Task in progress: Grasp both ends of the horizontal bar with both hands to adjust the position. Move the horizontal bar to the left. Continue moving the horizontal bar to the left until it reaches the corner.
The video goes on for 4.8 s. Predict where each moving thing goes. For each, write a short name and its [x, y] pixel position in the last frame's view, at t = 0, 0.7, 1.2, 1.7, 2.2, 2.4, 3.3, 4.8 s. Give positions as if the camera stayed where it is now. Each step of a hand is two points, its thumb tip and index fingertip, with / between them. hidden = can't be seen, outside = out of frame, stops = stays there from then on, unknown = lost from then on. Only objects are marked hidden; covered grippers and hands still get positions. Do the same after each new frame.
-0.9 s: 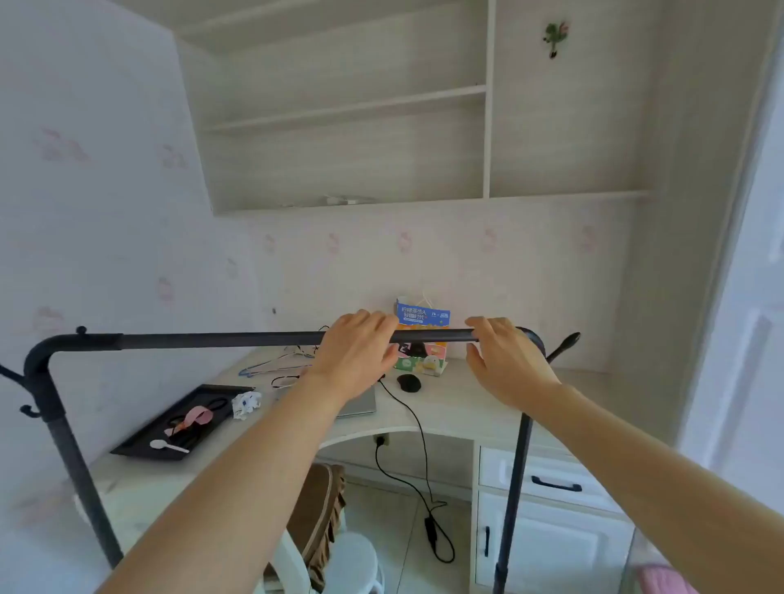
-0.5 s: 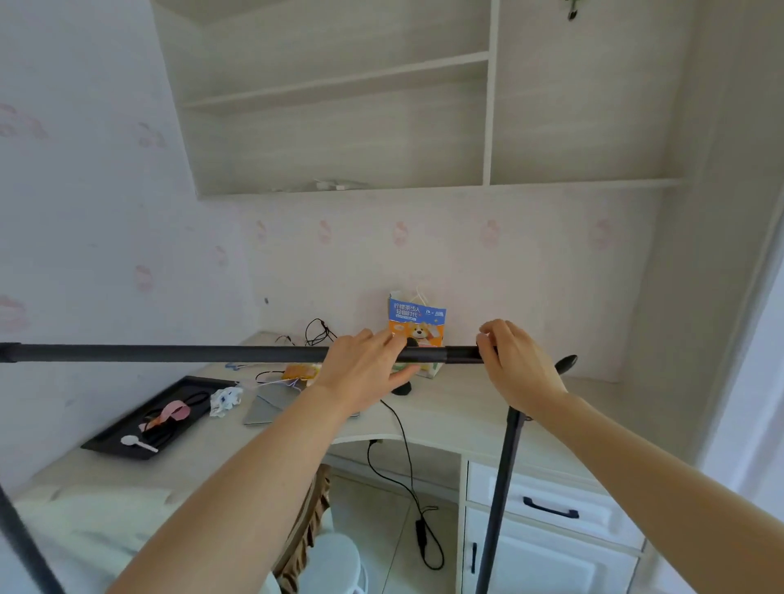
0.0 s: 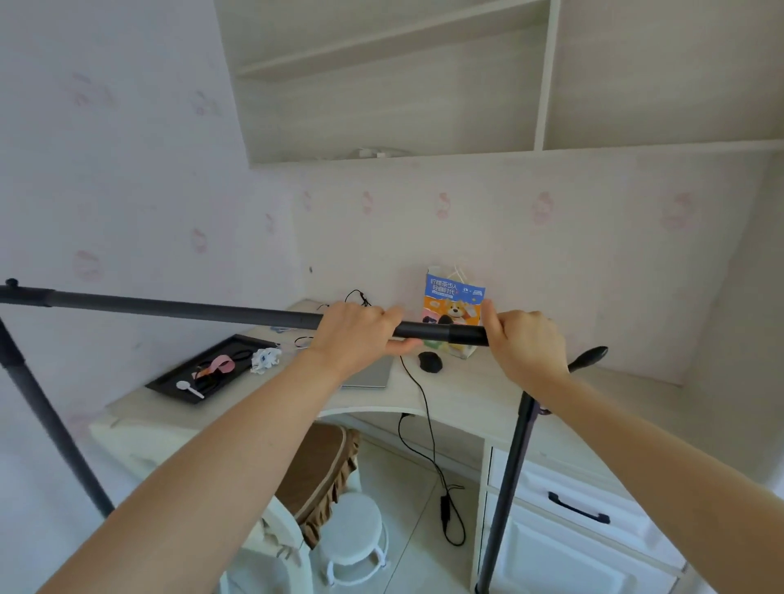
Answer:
black metal clothes rack: [251, 316] [208, 326] outside outside hidden hidden hidden hidden
left hand: [413, 340]/[381, 323] [390, 334]/[361, 306] [236, 359]/[184, 355] outside outside outside outside unknown
right hand: [483, 307]/[506, 345] [466, 289]/[484, 339] [315, 294]/[343, 342] [69, 312]/[122, 358] outside outside outside unknown

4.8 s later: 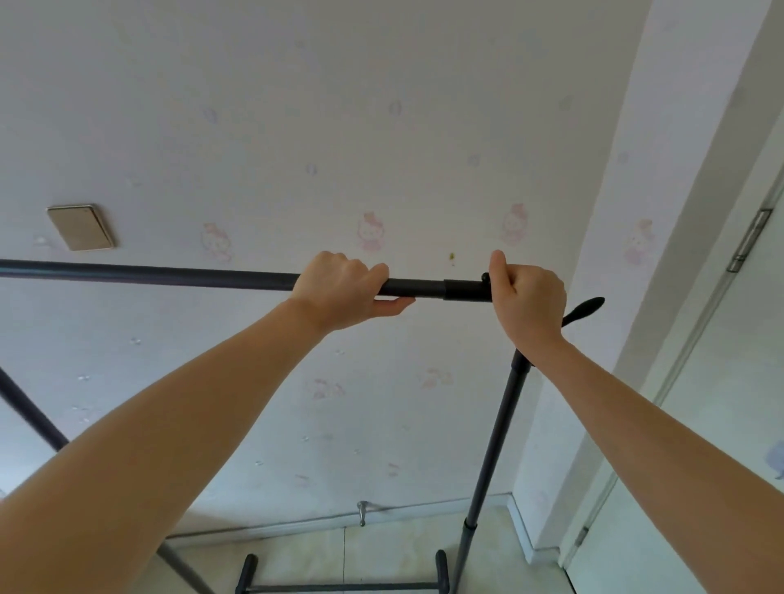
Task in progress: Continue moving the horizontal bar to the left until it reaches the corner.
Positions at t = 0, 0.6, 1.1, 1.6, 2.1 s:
black metal clothes rack: [233, 279] [203, 246] [202, 238] [194, 244] [191, 245]
left hand: [406, 293]/[356, 288] [339, 255]/[299, 257] [335, 251]/[298, 252] [323, 255]/[305, 249] [276, 264]/[283, 242]
right hand: [497, 253]/[517, 300] [410, 229]/[423, 261] [402, 223]/[412, 252] [390, 247]/[389, 247] [403, 254]/[404, 228]

